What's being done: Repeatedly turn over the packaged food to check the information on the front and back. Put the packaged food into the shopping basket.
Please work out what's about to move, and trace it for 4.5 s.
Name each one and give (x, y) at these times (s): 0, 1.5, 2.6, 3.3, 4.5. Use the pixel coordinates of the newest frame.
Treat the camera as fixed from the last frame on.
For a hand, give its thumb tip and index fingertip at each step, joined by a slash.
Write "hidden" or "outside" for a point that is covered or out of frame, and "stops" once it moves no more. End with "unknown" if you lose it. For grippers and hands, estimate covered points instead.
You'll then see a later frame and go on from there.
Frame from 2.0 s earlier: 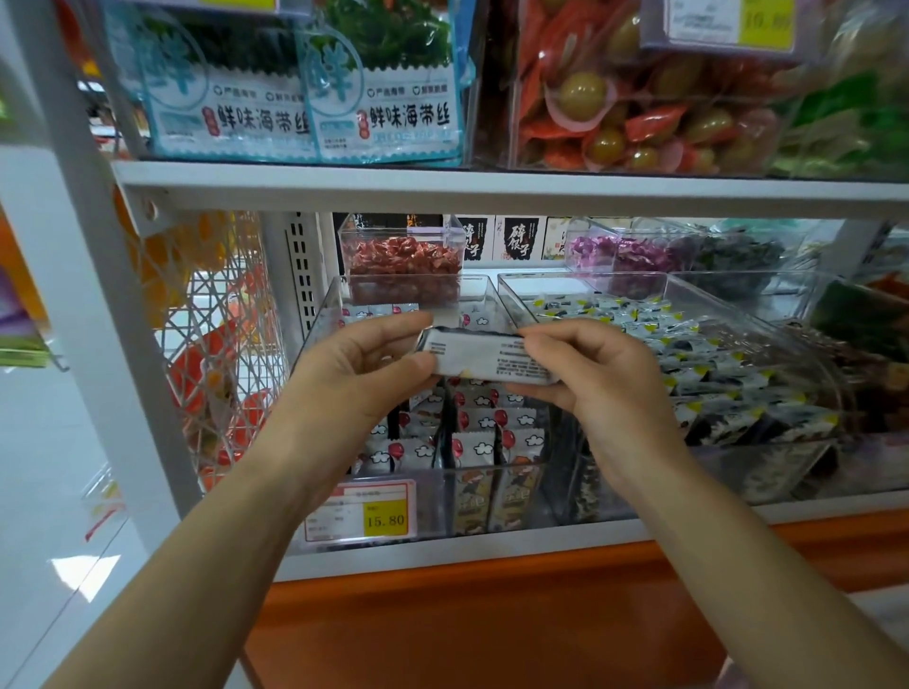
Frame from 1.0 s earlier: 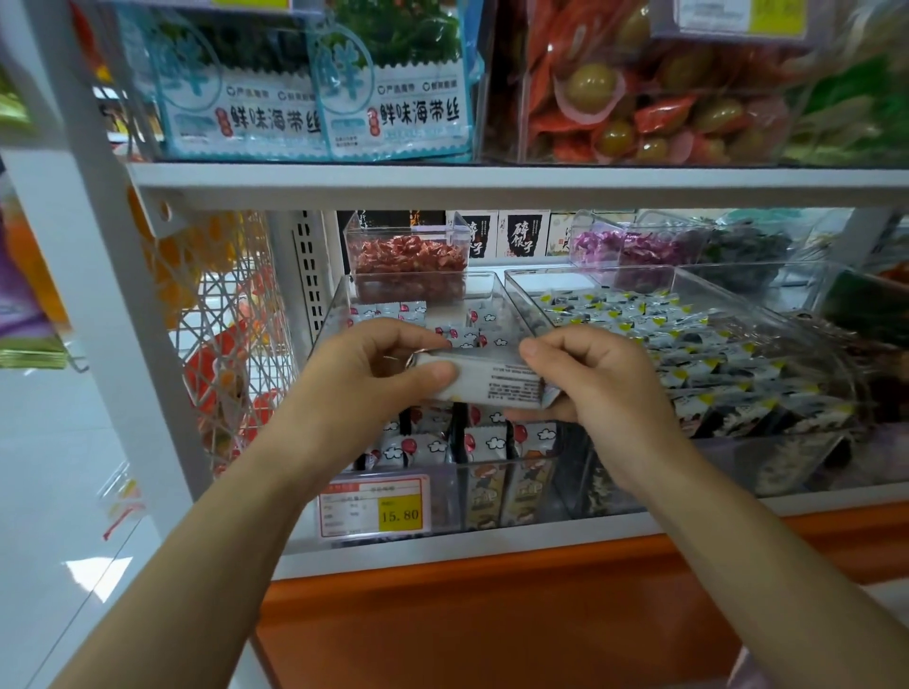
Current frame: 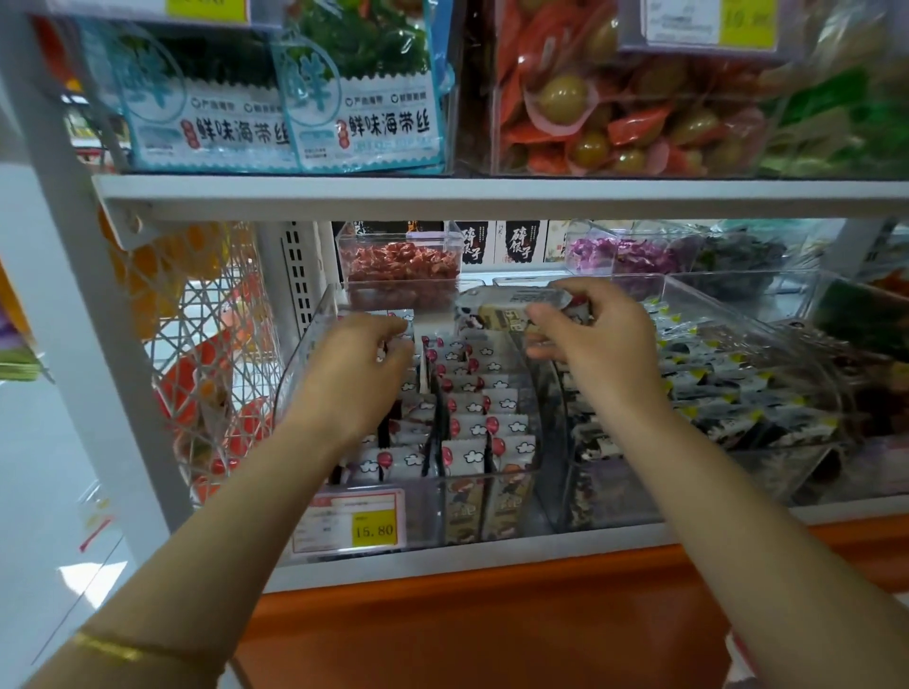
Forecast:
small white cartoon snack packet: (511, 305) (445, 296) (435, 292) (493, 383) outside
left hand: (408, 331)/(408, 310) (419, 320)/(416, 326) (414, 333)/(411, 331) (480, 411)/(491, 357) outside
right hand: (530, 303)/(541, 285) (440, 310)/(443, 288) (456, 261)/(455, 256) (518, 344)/(519, 347) outside

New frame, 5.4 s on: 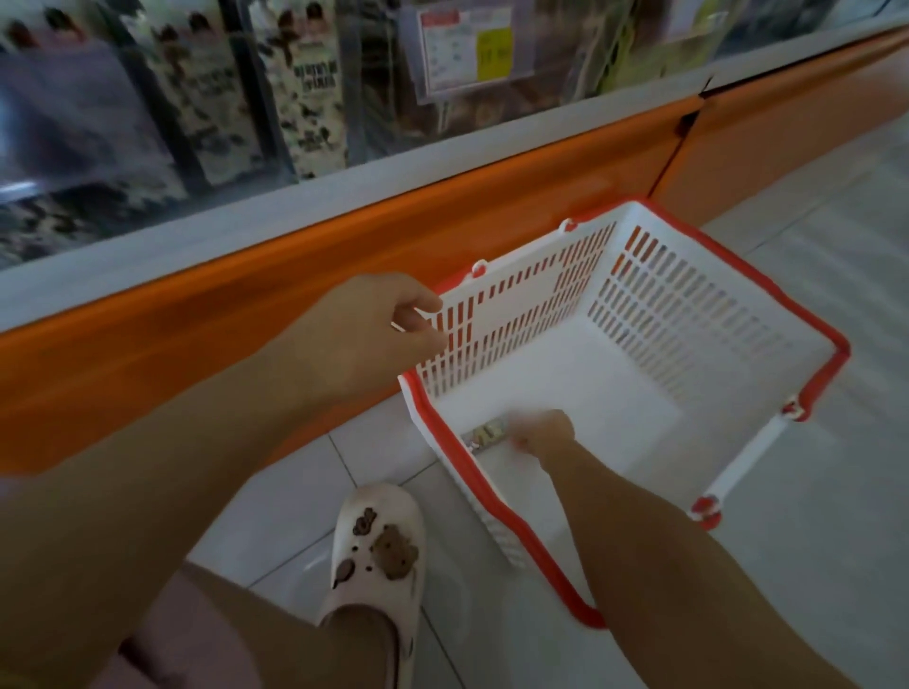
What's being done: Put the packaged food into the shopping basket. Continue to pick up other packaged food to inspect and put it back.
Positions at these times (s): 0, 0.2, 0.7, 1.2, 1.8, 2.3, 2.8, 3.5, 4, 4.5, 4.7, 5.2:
left hand: (454, 325)/(449, 294) (444, 331)/(444, 303) outside outside unknown
right hand: (516, 410)/(520, 425) (532, 373)/(521, 377) unknown

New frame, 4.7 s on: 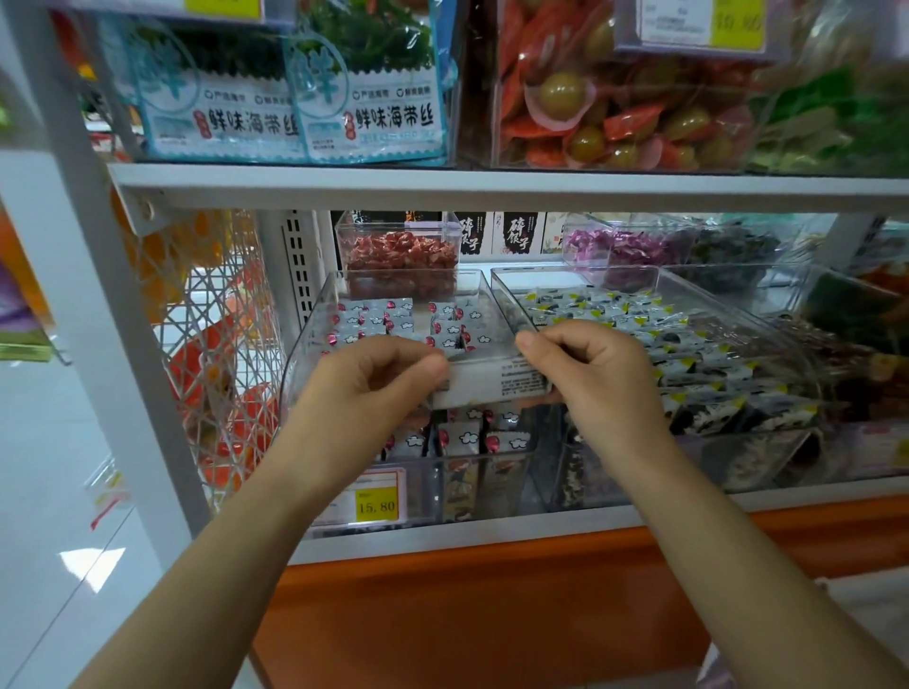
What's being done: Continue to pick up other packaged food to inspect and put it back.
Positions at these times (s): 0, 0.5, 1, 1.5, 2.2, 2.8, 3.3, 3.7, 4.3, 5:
small white cartoon snack packet: (486, 381) (493, 364) (546, 335) (567, 374) (507, 465) stops
small white cartoon snack packet: (504, 472) (504, 472) (504, 472) (504, 472) hidden hidden (502, 390) (516, 363) (504, 330) (487, 334)
left hand: (443, 360)/(451, 357) (450, 362)/(456, 321) (474, 366)/(468, 334) (494, 391)/(491, 393) (473, 362)/(473, 359) (504, 406)/(499, 402) (508, 418)/(508, 414) (486, 383)/(479, 360) (434, 326)/(456, 341) (428, 332)/(443, 325)
right hand: (519, 330)/(518, 365) (545, 325)/(526, 348) (573, 320)/(581, 299) (587, 342)/(586, 329) (494, 420)/(501, 429) (495, 384)/(500, 381) (496, 361)/(492, 365) (525, 309)/(528, 318) (562, 312)/(552, 324) (535, 345)/(542, 333)

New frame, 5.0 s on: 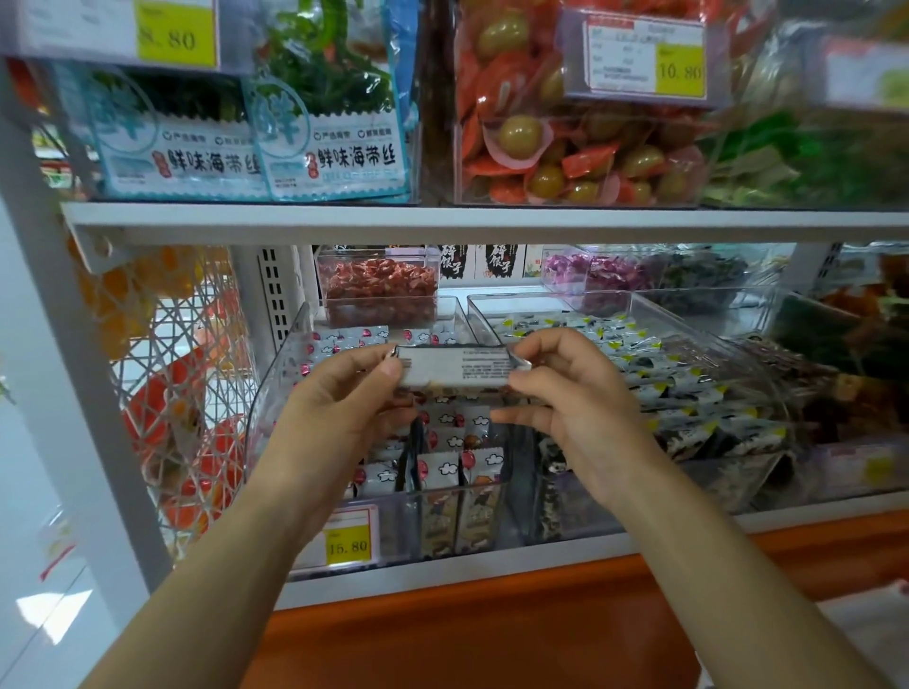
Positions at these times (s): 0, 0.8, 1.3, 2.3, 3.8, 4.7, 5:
small white cartoon snack packet: (454, 367) (464, 405) (445, 367) (527, 365) (482, 439) stops
small white cartoon snack packet: hidden hidden hidden hidden (470, 416) (457, 361) (451, 359)
left hand: (395, 366)/(413, 357) (417, 376)/(425, 398) (417, 372)/(428, 366) (474, 426)/(465, 407) (456, 451)/(443, 401) (379, 362)/(388, 371) (371, 367)/(379, 371)
right hand: (506, 375)/(511, 364) (494, 367)/(495, 397) (502, 361)/(484, 357) (556, 335)/(552, 320) (458, 400)/(460, 393) (529, 363)/(507, 357) (522, 380)/(520, 361)

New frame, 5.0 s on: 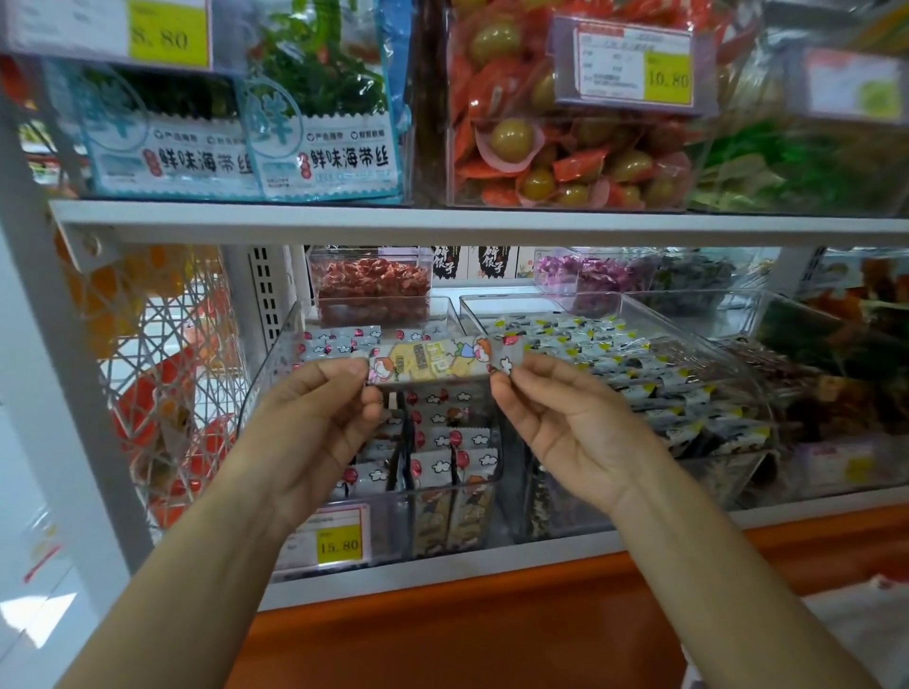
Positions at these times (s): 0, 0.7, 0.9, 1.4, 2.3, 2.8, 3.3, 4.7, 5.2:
small white cartoon snack packet: (443, 359) (459, 385) (477, 396) (457, 418) (478, 406) (482, 348) (474, 380) (466, 418) (466, 418)
small white cartoon snack packet: hidden hidden hidden hidden hidden hidden hidden (476, 350) (472, 367)
left hand: (363, 367)/(371, 371) (410, 388)/(406, 348) (434, 401)/(433, 350) (419, 370)/(423, 398) (437, 397)/(446, 370) (424, 349)/(429, 332) (433, 413)/(435, 379) (415, 387)/(415, 353) (398, 363)/(420, 376)
right hand: (513, 381)/(511, 361) (493, 363)/(489, 367) (511, 352)/(514, 387) (485, 369)/(488, 398) (508, 362)/(502, 392) (508, 345)/(501, 335) (456, 358)/(471, 320) (510, 290)/(516, 302) (530, 351)/(523, 360)

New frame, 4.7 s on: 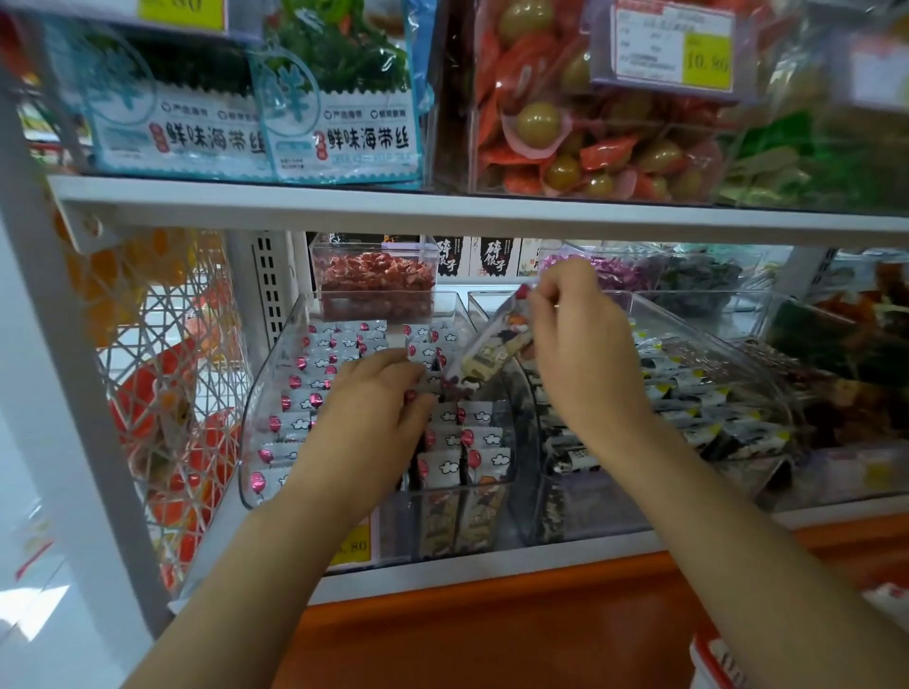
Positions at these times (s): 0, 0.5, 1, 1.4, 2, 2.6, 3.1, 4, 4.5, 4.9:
small white cartoon snack packet: (491, 345) (488, 364) (488, 354) (488, 366) (505, 401) (485, 417) (484, 412) (497, 370) (504, 334) (481, 354)
left hand: (427, 383)/(425, 348) (411, 357)/(435, 372) (414, 381)/(414, 361) (422, 370)/(428, 373) (453, 400)/(449, 360) (443, 378)/(455, 399) (436, 369)/(448, 388) (453, 371)/(461, 355) (458, 369)/(432, 328) (453, 409)/(445, 381)
right hand: (529, 284)/(534, 297) (549, 348)/(541, 357) (557, 362)/(532, 353) (548, 367)/(548, 367) (539, 353)/(532, 392) (515, 365)/(526, 419) (519, 364)/(523, 404) (556, 328)/(534, 362) (522, 323)/(533, 308) (467, 349)/(473, 312)

